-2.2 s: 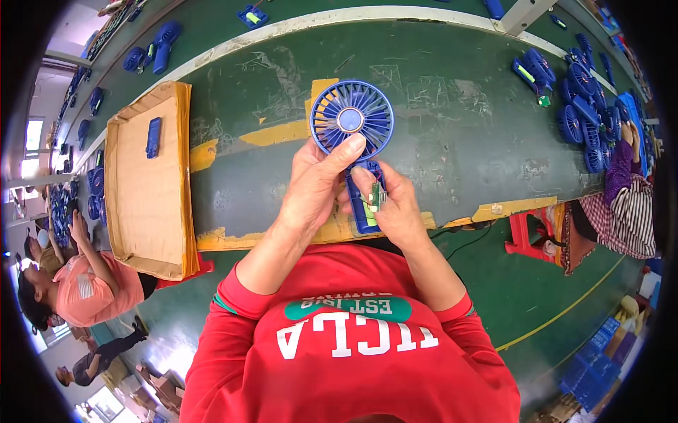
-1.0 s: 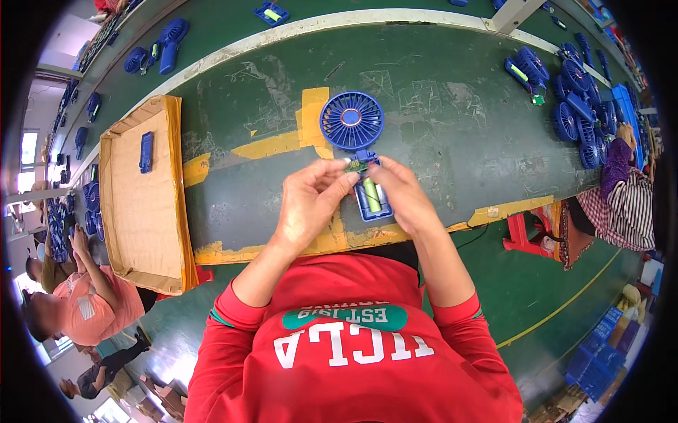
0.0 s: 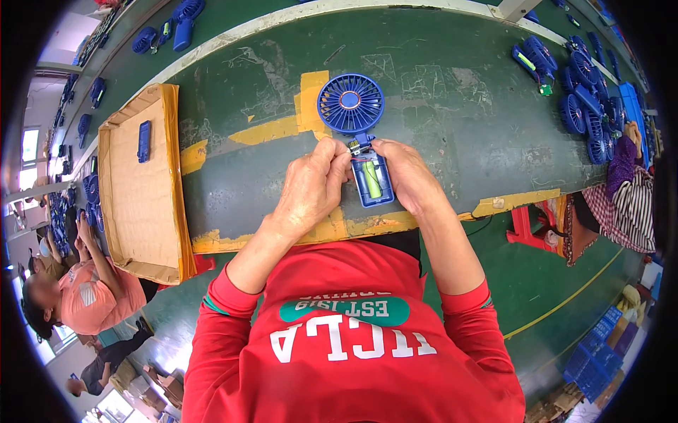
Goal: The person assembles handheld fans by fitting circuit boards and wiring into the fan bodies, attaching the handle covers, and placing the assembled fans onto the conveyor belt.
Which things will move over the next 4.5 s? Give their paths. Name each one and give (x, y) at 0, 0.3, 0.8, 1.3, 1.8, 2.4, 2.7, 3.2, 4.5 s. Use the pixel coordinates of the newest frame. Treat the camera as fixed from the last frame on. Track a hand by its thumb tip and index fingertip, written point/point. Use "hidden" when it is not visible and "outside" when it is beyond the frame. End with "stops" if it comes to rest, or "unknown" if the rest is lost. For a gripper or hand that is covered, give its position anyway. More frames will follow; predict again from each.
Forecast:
left hand: (345, 158)/(342, 159) (348, 155)/(344, 156) (347, 158)/(349, 148) (345, 173)/(360, 147) (350, 172)/(364, 149) (351, 156)/(349, 139) (348, 164)/(344, 154) (350, 158)/(349, 151) (357, 157)/(357, 151)
right hand: (376, 142)/(359, 148) (375, 144)/(357, 149) (374, 143)/(356, 149) (364, 165)/(352, 147) (365, 166)/(352, 149) (366, 141)/(355, 149) (366, 141)/(357, 147) (367, 143)/(356, 148) (354, 161)/(345, 145)

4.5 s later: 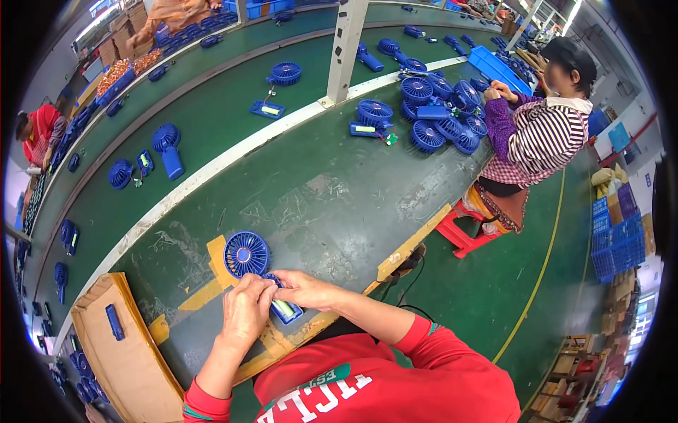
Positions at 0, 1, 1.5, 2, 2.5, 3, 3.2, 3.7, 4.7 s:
left hand: (270, 291)/(268, 287) (265, 293)/(265, 283) (271, 306)/(270, 297) (276, 310)/(276, 298) (281, 308)/(277, 293) (285, 306)/(278, 289) (282, 304)/(279, 289) (279, 303)/(277, 292) (266, 310)/(265, 304)
right hand: (272, 293)/(261, 284) (269, 290)/(257, 285) (265, 281)/(260, 284) (266, 281)/(262, 286) (265, 279)/(262, 285) (264, 278)/(262, 282) (264, 276)/(262, 281) (261, 273)/(263, 279) (255, 278)/(258, 285)

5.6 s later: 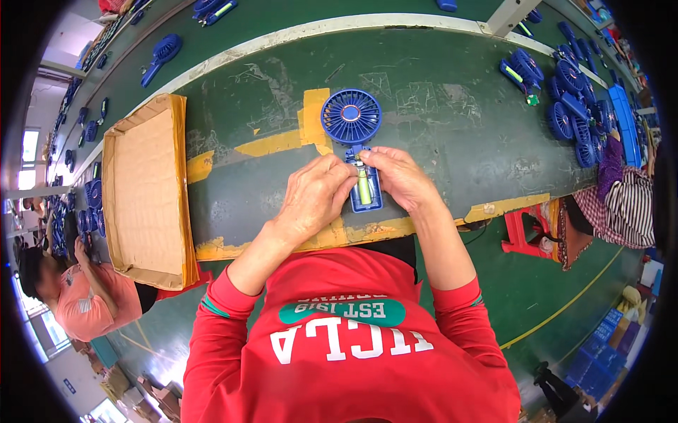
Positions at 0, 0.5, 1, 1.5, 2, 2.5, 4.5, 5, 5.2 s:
blue handheld fan with open handle: (357, 145) (364, 151) (357, 147) (361, 148) (356, 150) (391, 113) (426, 108) stops
left hand: (352, 182)/(353, 174) (187, 188)/(184, 182) (169, 163)/(165, 157) (283, 203)/(278, 192) (323, 195)/(324, 189) (314, 193)/(316, 188) (402, 201)/(404, 195) (461, 217)/(460, 209) (471, 216)/(470, 208)
right hand: (363, 153)/(357, 158) (379, 155)/(370, 157) (371, 155)/(363, 157) (375, 153)/(366, 155) (367, 152)/(357, 155) (389, 116)/(383, 118) (418, 234)/(414, 233) (431, 237)/(429, 236) (431, 234)/(427, 234)

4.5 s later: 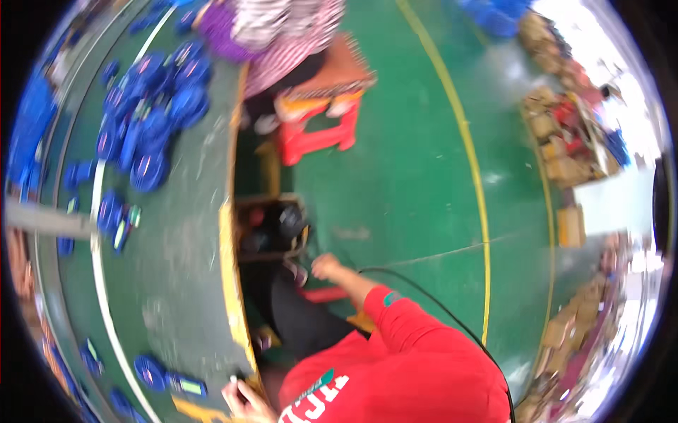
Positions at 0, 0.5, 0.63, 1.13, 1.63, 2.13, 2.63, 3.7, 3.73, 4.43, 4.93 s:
black cable with strap: (366, 271) (366, 271) (366, 271) (366, 271) (366, 271) (342, 267) (323, 246) (347, 286) (343, 285) (328, 299) (315, 299)
left hand: (238, 385)/(233, 381) (243, 353)/(239, 345) (241, 345)/(237, 337) (242, 335)/(236, 327) (237, 325)/(232, 314) (234, 331)/(230, 325) (241, 329)/(238, 326) (235, 309)/(236, 305) (236, 310)/(237, 306) (246, 313)/(243, 307) (247, 315)/(243, 309)
right hand: (313, 264)/(312, 268) (308, 272)/(307, 272) (305, 273)/(304, 276) (295, 278)/(296, 275) (293, 273)/(294, 273) (293, 259)/(288, 270) (313, 249)/(314, 249) (257, 232)/(256, 240) (261, 232)/(260, 240) (280, 230)/(289, 234) (276, 237)/(286, 240)

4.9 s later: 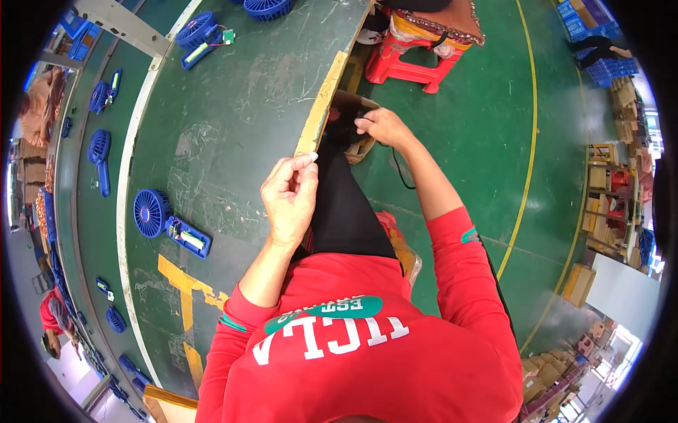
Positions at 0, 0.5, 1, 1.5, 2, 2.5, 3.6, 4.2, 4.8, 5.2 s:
black cable with strap: (399, 171) (411, 178) (395, 170) (390, 147) (387, 147) (395, 140) (398, 157) (406, 165) (410, 171) (411, 168)
left hand: (312, 167)/(313, 157) (307, 171)/(309, 162) (296, 188)/(297, 179) (313, 215)/(312, 202) (313, 214)/(316, 203) (310, 209)/(313, 196) (309, 194)/(311, 180) (310, 179)/(311, 167) (309, 172)/(311, 161) (310, 170)/(312, 160)
right hand: (358, 121)/(364, 131) (400, 166)/(407, 161) (366, 126)/(370, 122) (346, 132)/(347, 123) (361, 137)/(363, 135) (363, 134)/(362, 139) (345, 157)/(350, 157) (358, 159)/(362, 162) (346, 165)/(353, 173) (347, 167)/(362, 175)

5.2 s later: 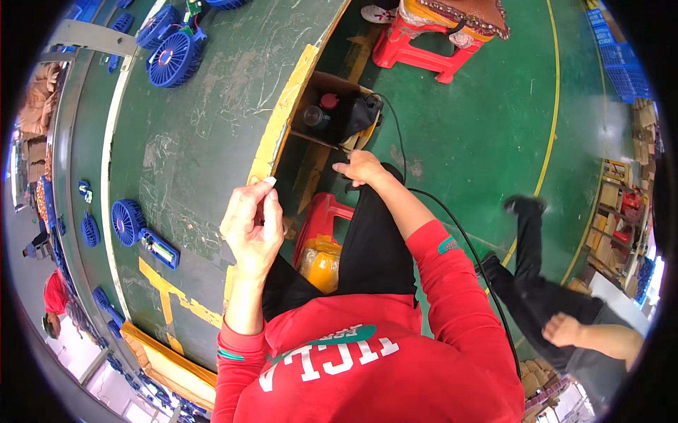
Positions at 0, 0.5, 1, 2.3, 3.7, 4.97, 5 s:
black cable with strap: (404, 180) (407, 174) (404, 158) hidden (380, 200) stops
left hand: (271, 191)/(271, 182) (274, 186)/(275, 179) (252, 230)/(250, 224) (220, 318)/(212, 319) (132, 237)/(136, 236) (208, 304)/(209, 304) (229, 319)/(229, 320)
right hand: (336, 165)/(353, 174) (381, 150)/(387, 149) (400, 142)/(403, 138) (272, 247)/(275, 239) (265, 418)/outside (161, 211)/(161, 206) (164, 213)/(163, 207)

